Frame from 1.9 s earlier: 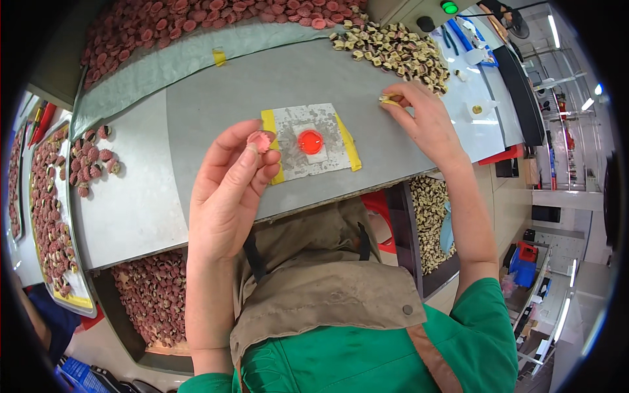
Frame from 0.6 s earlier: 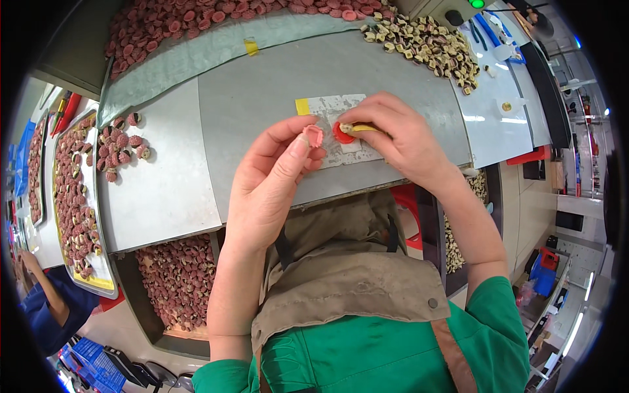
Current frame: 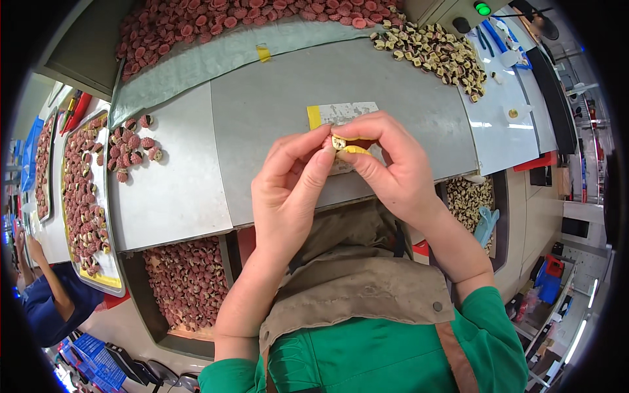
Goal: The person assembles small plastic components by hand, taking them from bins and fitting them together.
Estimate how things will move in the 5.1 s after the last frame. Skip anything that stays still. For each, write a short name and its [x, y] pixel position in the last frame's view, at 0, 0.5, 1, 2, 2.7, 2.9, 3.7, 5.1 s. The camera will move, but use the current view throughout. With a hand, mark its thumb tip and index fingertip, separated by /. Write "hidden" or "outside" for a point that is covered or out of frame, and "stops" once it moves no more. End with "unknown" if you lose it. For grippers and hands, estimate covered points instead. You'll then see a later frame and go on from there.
pink plastic cap: [328, 144] [353, 163] [354, 162] hidden hidden hidden hidden hidden
cream and brown plastic figure piece: [339, 143] [359, 170] [357, 169] hidden hidden hidden hidden hidden
pink plastic cap: hidden hidden hidden hidden [303, 132] [320, 134] [304, 136] [315, 140]
cream and brown plastic figure piece: hidden hidden hidden hidden [434, 81] [434, 81] [434, 81] [353, 135]
left hand: [325, 155]/[322, 124] [356, 178]/[321, 112] [361, 177]/[339, 118] [315, 18]/[307, 8] [301, 136]/[303, 116] [317, 138]/[318, 115] [281, 138]/[296, 113] [297, 144]/[312, 121]
right hand: [345, 164]/[341, 136] [345, 185]/[346, 158] [345, 176]/[350, 160] [416, 93]/[413, 87] [442, 85]/[438, 85] [436, 87]/[432, 72] [418, 114]/[426, 99] [367, 143]/[357, 126]

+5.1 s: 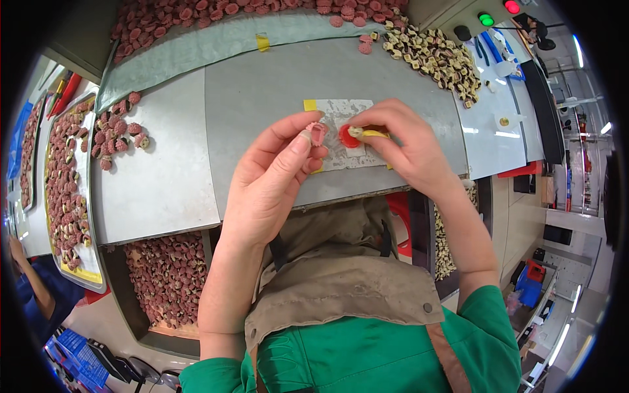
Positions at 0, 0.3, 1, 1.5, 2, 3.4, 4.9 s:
pink plastic cap: [316, 134] [320, 137] [322, 144] [336, 150] hidden hidden hidden
cream and brown plastic figure piece: [355, 132] [361, 128] [326, 145] [341, 154] hidden hidden hidden
small translucent bottle with gold top: [503, 122] [503, 122] [503, 122] [503, 122] [503, 122] [477, 112] [499, 114]
left hand: [298, 137]/[313, 114] [305, 140]/[319, 117] [318, 149]/[314, 111] [345, 163]/[309, 99] [256, 147]/[255, 124] [272, 24]/[278, 4] [253, 12]/outside
right hand: [366, 141]/[357, 123] [367, 137]/[358, 112] [329, 163]/[332, 127] [326, 162]/[329, 145] [369, 164]/[370, 146] [456, 111]/[462, 99] [492, 108]/[496, 103]

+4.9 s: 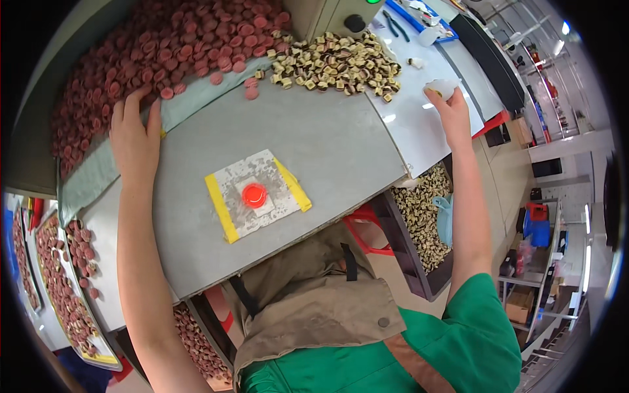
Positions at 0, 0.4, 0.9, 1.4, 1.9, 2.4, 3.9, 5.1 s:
cream and brown plastic figure piece: hidden hidden hidden hidden hidden hidden [287, 168] [217, 209]
right hand: [426, 92]/[430, 84] [444, 90]/[446, 84] [410, 63]/[408, 53] [392, 40]/[401, 41] [406, 29]/[407, 31] [370, 58]/[376, 54] [300, 170]/[293, 156] [226, 215]/[215, 200]

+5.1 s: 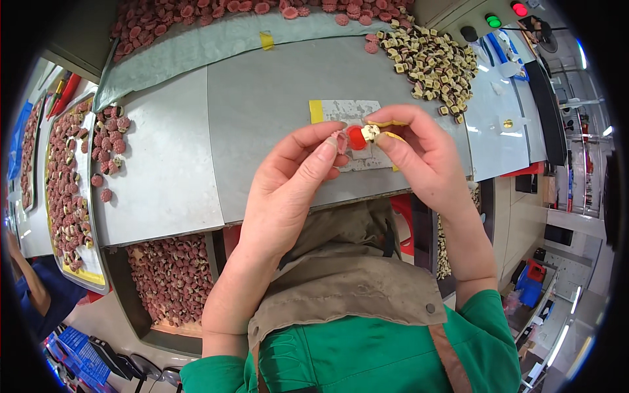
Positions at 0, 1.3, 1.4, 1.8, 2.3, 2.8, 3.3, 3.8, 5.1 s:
cream and brown plastic figure piece: [371, 133] [213, 123] [204, 124] hidden hidden hidden hidden hidden hidden
pink plastic cap: hidden hidden hidden hidden hidden [351, 138] [333, 141] [340, 143] [363, 152]
cream and brown plastic figure piece: [404, 138] [404, 138] [404, 138] [422, 137] [426, 128] [422, 132] [415, 122] [377, 141] [373, 154]
left hand: [330, 147]/[338, 125] [295, 149]/[293, 114] [217, 126]/[214, 95] [263, 23]/[263, 4] [294, 58]/[295, 47] [341, 139]/[350, 120] [312, 140]/[331, 116] [325, 145]/[337, 119] [356, 162]/[358, 136]
right hand: [379, 143]/[372, 123] [422, 147]/[428, 125] [440, 144]/[443, 125] [419, 145]/[423, 133] [430, 143]/[434, 118] [429, 140]/[430, 129] [424, 130]/[423, 115] [391, 149]/[385, 130] [375, 167]/[377, 144]

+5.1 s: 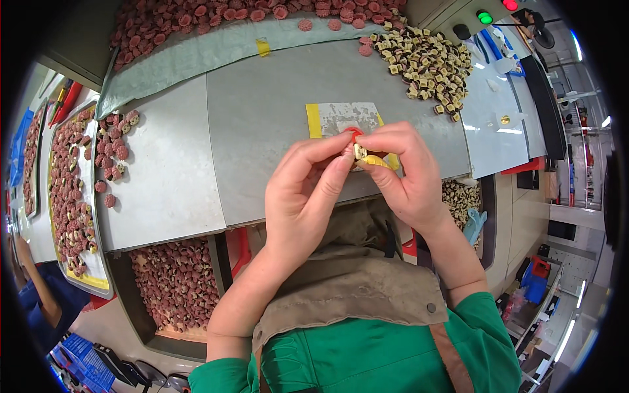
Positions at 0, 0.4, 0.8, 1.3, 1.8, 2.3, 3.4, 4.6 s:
pink plastic cap: [350, 150] [367, 168] [364, 167] hidden hidden hidden hidden hidden
cream and brown plastic figure piece: [360, 151] [373, 173] [366, 173] hidden hidden hidden hidden hidden
pink plastic cap: hidden hidden hidden hidden hidden [304, 119] [316, 135] [321, 138]
cream and brown plastic figure piece: hidden hidden hidden [424, 87] [415, 109] [416, 118] [359, 138] [351, 140]
left hand: [343, 160]/[345, 135] [364, 172]/[340, 121] [374, 180]/[349, 122] [227, 120]/[226, 100] [263, 15]/[259, 5] [313, 117]/[315, 102] [297, 137]/[312, 112] [306, 141]/[318, 117]
right hand: [362, 164]/[363, 141] [356, 188]/[362, 157] [354, 178]/[361, 162] [432, 106]/[429, 92] [423, 121]/[419, 105] [425, 133]/[417, 112] [375, 145]/[368, 131] [365, 147]/[357, 131]

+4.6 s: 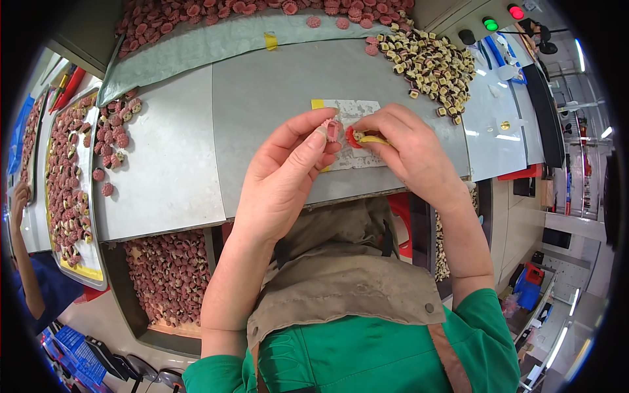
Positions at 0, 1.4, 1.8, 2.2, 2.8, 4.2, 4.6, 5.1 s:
pink plastic cap: [330, 131] [361, 151] [357, 152] [302, 136] hidden hidden hidden hidden
cream and brown plastic figure piece: [358, 136] [366, 160] [358, 160] [301, 146] hidden hidden hidden hidden
pink plastic cap: hidden hidden hidden hidden [322, 14] [336, 125] [343, 131] [350, 137]
left hand: [316, 133]/[327, 111] [361, 165]/[326, 100] [360, 167]/[326, 100] [298, 150]/[293, 112] [313, 21]/[313, 8] [321, 130]/[332, 106] [324, 132]/[336, 108] [337, 133]/[352, 115]
right hand: [371, 143]/[364, 127] [345, 169]/[351, 145] [348, 162]/[355, 144] [377, 148]/[380, 117] [414, 121]/[415, 111] [370, 140]/[366, 126] [373, 142]/[365, 127] [370, 146]/[365, 122]

